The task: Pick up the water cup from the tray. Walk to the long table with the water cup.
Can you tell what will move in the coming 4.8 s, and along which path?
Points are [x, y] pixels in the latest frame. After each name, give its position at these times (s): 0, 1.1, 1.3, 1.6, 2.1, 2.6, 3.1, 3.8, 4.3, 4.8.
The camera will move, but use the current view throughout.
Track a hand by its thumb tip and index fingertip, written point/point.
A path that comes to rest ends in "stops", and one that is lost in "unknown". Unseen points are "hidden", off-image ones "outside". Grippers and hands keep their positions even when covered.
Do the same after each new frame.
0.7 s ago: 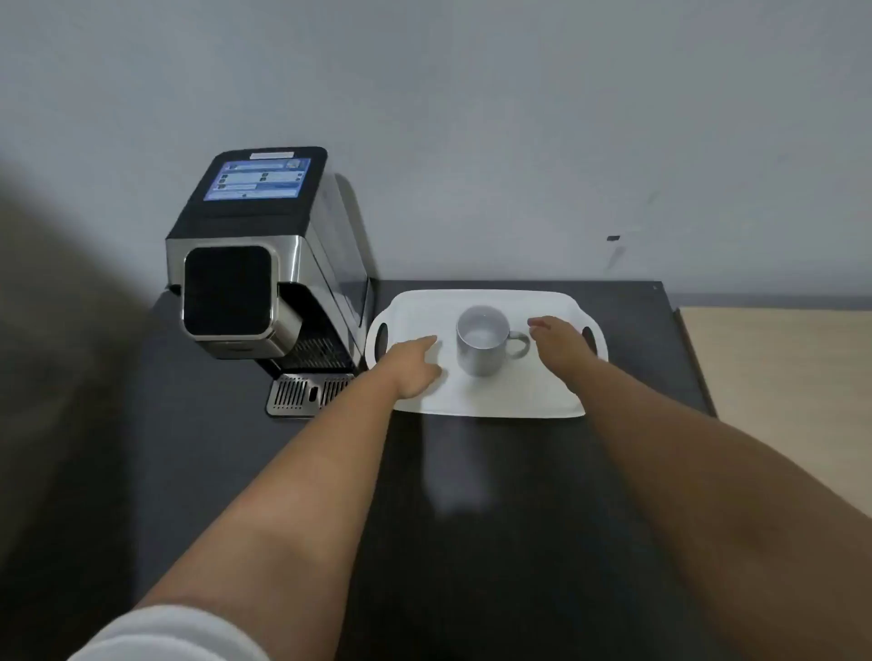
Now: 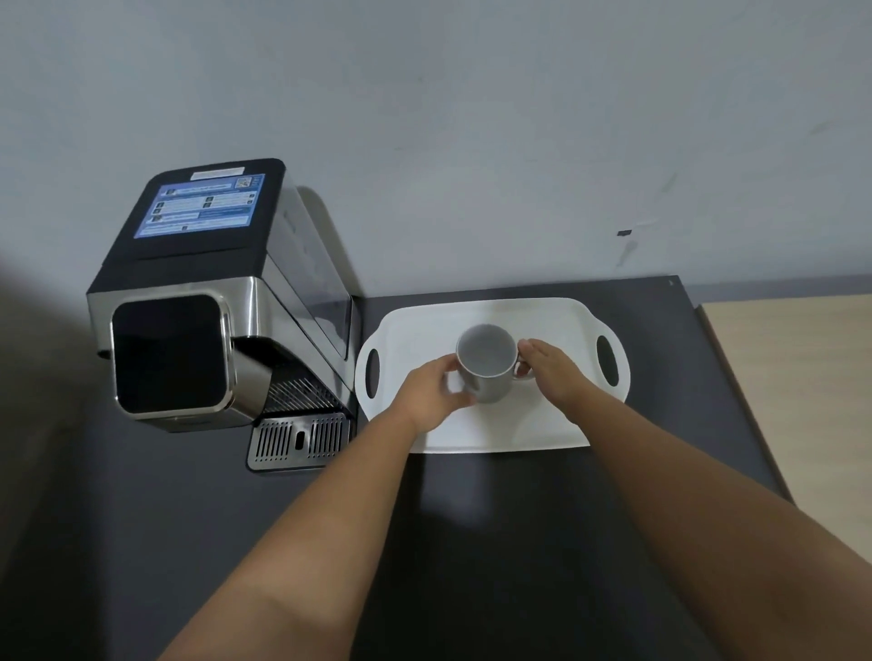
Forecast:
silver mug: [486, 363] [518, 358] [542, 353] [624, 371] outside hidden hidden hidden hidden hidden
left hand: [476, 395]/[470, 366] [503, 395]/[489, 338] [524, 396]/[509, 333] [595, 420]/[596, 346] outside unknown
right hand: [525, 341]/[515, 367] [576, 332]/[585, 364] [608, 324]/[617, 357] [718, 339]/[738, 388] outside unknown

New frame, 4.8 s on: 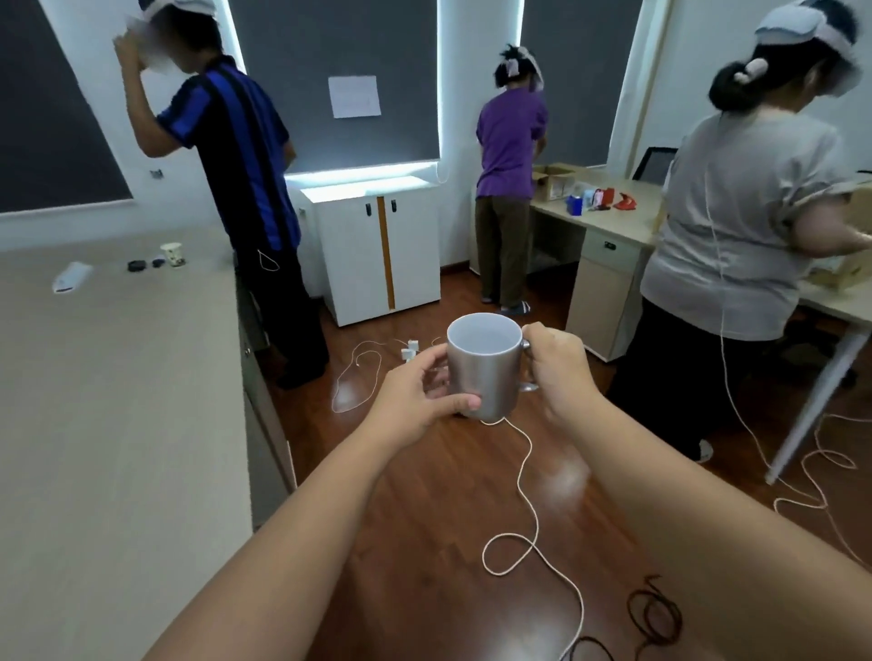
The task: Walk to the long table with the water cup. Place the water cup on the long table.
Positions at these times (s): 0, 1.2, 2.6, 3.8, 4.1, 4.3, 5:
silver mug: [485, 365] [296, 273] [40, 320] outside outside outside outside
left hand: [474, 408]/[461, 353] [307, 288]/[276, 275] [75, 329]/[13, 328] [4, 428]/outside outside outside outside
right hand: [524, 336]/[528, 353] [310, 253]/[313, 255] [34, 303]/[52, 293] outside outside outside outside

